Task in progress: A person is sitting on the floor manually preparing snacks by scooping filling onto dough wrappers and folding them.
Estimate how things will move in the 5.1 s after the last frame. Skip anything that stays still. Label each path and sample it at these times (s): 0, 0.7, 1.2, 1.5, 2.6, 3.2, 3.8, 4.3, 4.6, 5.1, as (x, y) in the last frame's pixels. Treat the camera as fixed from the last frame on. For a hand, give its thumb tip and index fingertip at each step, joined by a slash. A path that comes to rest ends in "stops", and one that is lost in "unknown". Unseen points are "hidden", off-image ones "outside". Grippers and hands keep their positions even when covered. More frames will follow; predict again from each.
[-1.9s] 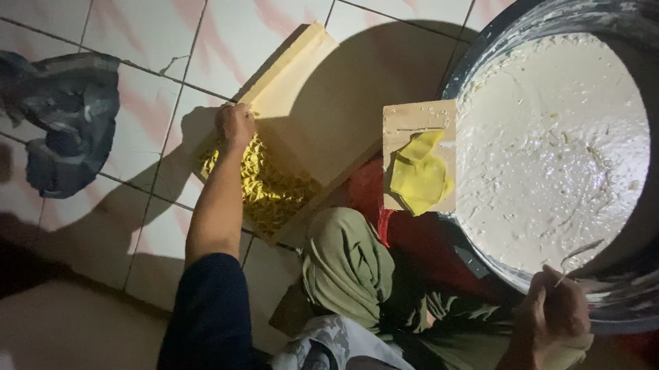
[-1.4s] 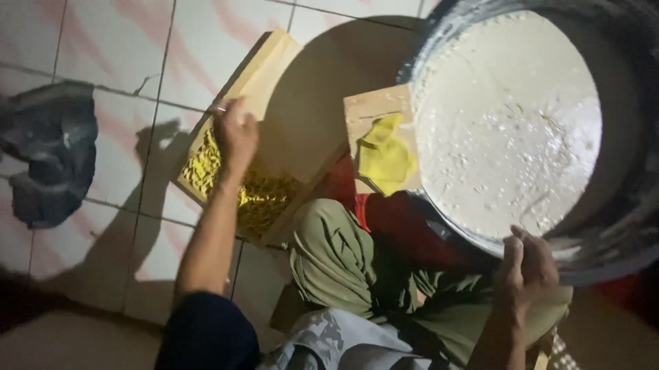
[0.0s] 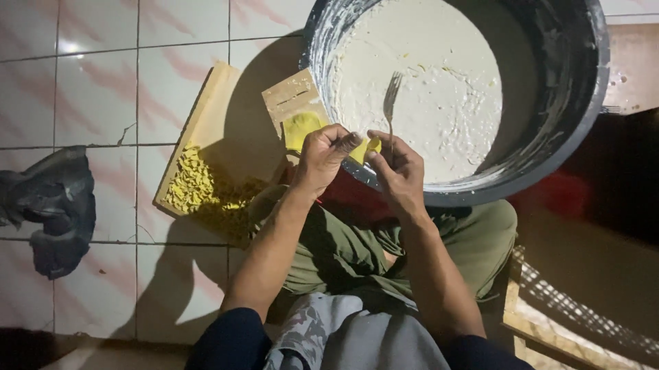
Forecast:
metal fork: (390, 115) (377, 112) (416, 125) (418, 123) (320, 112) (393, 104) (402, 170) (403, 160) (408, 144) (409, 157)
yellow dough wrapper: (361, 149) (337, 135) (295, 85) (289, 86) stops
yellow dough wrapper: (302, 131) (302, 131) (302, 131) (302, 131) (253, 116) (263, 109) (334, 113) (328, 112) (367, 121) (395, 114)
left hand: (362, 137)/(352, 152) (340, 132)/(333, 139) (280, 86)/(281, 86) (308, 129)/(303, 125) (248, 115)/(254, 112) (247, 111)/(251, 122) (310, 119)/(318, 119) (302, 117)/(314, 116) (347, 120)/(361, 121) (371, 106)/(386, 111)
right hand: (367, 152)/(369, 133) (376, 145)/(377, 123) (406, 152)/(410, 140) (407, 155)/(410, 138) (316, 126)/(313, 123) (406, 135)/(397, 113) (417, 176)/(405, 179) (417, 163)/(402, 157) (428, 175)/(418, 154) (433, 188)/(420, 171)

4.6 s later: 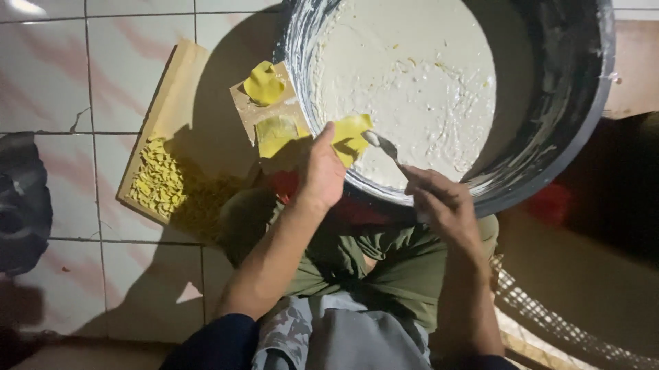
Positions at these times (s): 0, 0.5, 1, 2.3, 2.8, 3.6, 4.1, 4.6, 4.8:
metal fork: (394, 157) (395, 173) (420, 179) (469, 185) (390, 175) (411, 132) (418, 137) (417, 132) (411, 137)
yellow dough wrapper: (350, 137) (381, 145) (380, 184) (375, 234) (323, 229) (136, 152) (149, 137) (139, 137) (141, 136)
left hand: (329, 124)/(344, 123) (355, 119)/(372, 122) (359, 148)/(370, 148) (374, 222)/(383, 222) (327, 223)/(327, 210) (177, 146)/(177, 145) (174, 143)/(178, 144) (161, 148)/(160, 152) (164, 147)/(164, 149)
right hand: (414, 193)/(405, 170) (419, 207)/(406, 190) (397, 185)/(407, 179) (390, 211)/(420, 190) (357, 217)/(383, 179) (394, 166)/(399, 154) (394, 170)/(416, 154) (397, 172)/(412, 148) (395, 169)/(407, 150)

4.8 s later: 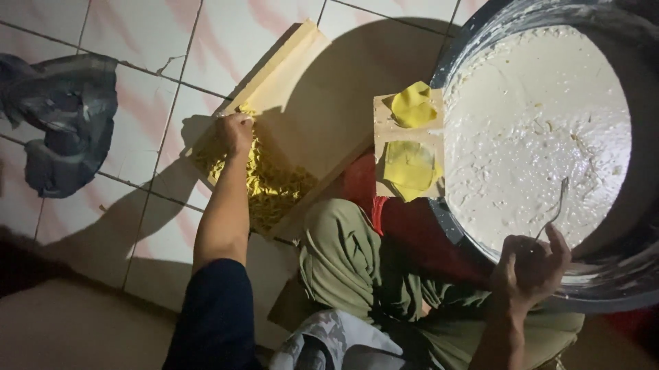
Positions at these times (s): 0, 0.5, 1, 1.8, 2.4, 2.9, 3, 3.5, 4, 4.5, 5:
metal fork: (554, 216) (551, 217) (549, 215) (548, 213) (547, 213) (543, 213) (545, 214) (496, 184) (464, 160) (499, 170) (481, 220)
yellow dough wrapper: (409, 165) (409, 165) (410, 163) (403, 144) (410, 144) (405, 141) stops
yellow dough wrapper: hidden hidden hidden (459, 207) (459, 207) (459, 207) (459, 207) (453, 210) (447, 210) (440, 187) (543, 210)
left hand: (245, 123)/(247, 127) (389, 176)/(397, 168) (404, 175)/(395, 178) (394, 146)/(395, 144) (408, 144)/(408, 134) (414, 183)/(409, 179) (413, 191)/(411, 177) (410, 175)/(411, 180) (395, 161)/(396, 164) (376, 133)/(388, 125) (439, 158)/(444, 144)
right hand: (515, 239)/(548, 229) (513, 240)/(552, 228) (517, 243)/(549, 232) (522, 242)/(543, 229) (521, 242)/(540, 229) (517, 242)/(541, 230) (517, 245)/(539, 232) (461, 211)/(471, 208) (441, 194)/(439, 189) (491, 204)/(495, 184) (499, 248)/(478, 234)

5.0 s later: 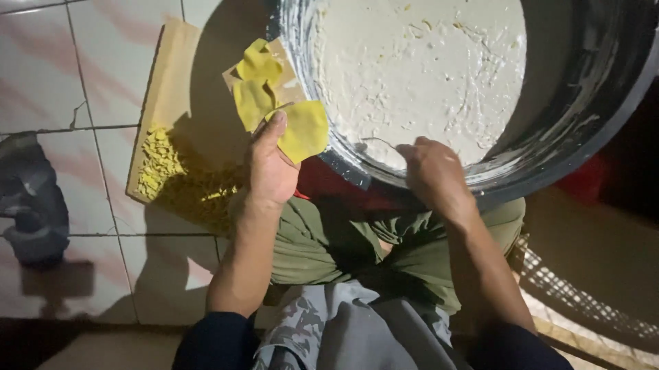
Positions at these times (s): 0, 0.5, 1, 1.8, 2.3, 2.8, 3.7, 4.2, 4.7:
metal fork: (391, 146) (390, 155) (403, 151) (441, 141) (407, 138) (388, 158) (428, 153) (471, 156) (501, 203)
yellow dough wrapper: (302, 129) (306, 112) (327, 124) (367, 132) (337, 133) (337, 116) (340, 156) (379, 223) (399, 287)
left hand: (276, 108)/(285, 91) (278, 106)/(286, 90) (310, 102)/(325, 97) (333, 96)/(356, 86) (302, 99)/(324, 87) (297, 96)/(315, 86) (306, 100)/(339, 94) (366, 159)/(381, 161) (387, 220)/(390, 216)
right hand: (415, 167)/(395, 160) (400, 166)/(402, 172) (432, 180)/(418, 162) (453, 176)/(448, 159) (417, 159)/(407, 146) (397, 163)/(385, 155) (436, 182)/(437, 163) (410, 180)/(419, 164) (422, 204)/(428, 194)

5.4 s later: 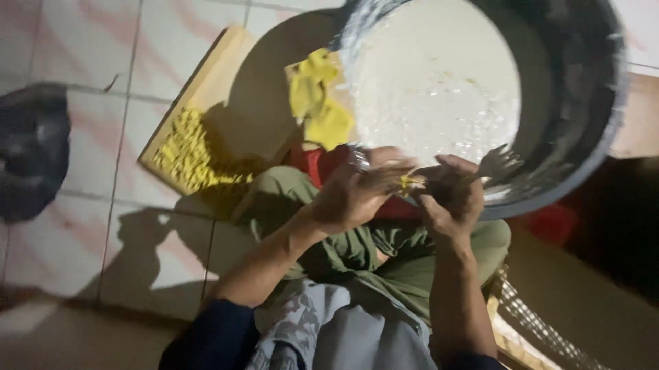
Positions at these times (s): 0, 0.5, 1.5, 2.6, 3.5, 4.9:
metal fork: (484, 171) (417, 131) (444, 135) (439, 127) (453, 129) (428, 161)
yellow dough wrapper: (406, 185) (293, 146) (196, 113) hidden hidden hidden
yellow dough wrapper: (329, 124) (329, 124) (329, 124) (339, 119) (331, 115) (371, 116)
left hand: (403, 180)/(415, 169) (290, 137)/(303, 149) (207, 128)/(212, 133) (335, 133)/(332, 135) (316, 95)/(318, 99) (353, 99)/(363, 100)
right hand: (409, 190)/(440, 161) (393, 161)/(411, 139) (424, 167)/(436, 149) (420, 157)/(434, 143) (451, 159)/(454, 140) (453, 183)/(441, 169)

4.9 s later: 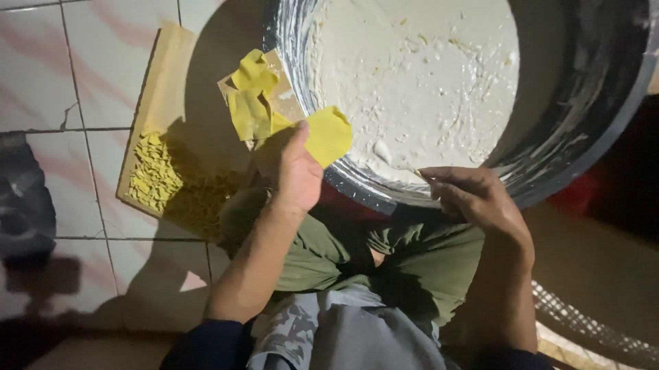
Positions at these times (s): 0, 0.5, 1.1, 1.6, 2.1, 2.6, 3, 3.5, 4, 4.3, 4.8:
metal fork: (407, 170) (418, 157) (469, 167) (475, 156) (461, 172) (462, 145) (402, 132) (433, 142) (447, 132) (446, 128) (439, 128)
yellow dough wrapper: (326, 136) (378, 119) (388, 156) (400, 183) (410, 180) (398, 183) (381, 182) (163, 125) (174, 144) (177, 147) hidden
left hand: (302, 116)/(319, 109) (342, 110)/(363, 102) (365, 135)/(383, 133) (391, 193)/(407, 177) (402, 196)/(404, 193) (385, 194)/(388, 186) (356, 202)/(375, 201) (159, 138)/(158, 134) (185, 156)/(188, 141) (188, 151)/(181, 158) (225, 140)/(229, 132)
right hand: (439, 194)/(423, 177) (435, 202)/(435, 181) (430, 197)/(443, 176) (425, 186)/(438, 165) (417, 186)/(424, 182) (402, 192)/(430, 157) (368, 193)/(395, 142) (404, 170)/(425, 153) (418, 162)/(437, 142) (417, 161)/(437, 142) (407, 159)/(426, 142)

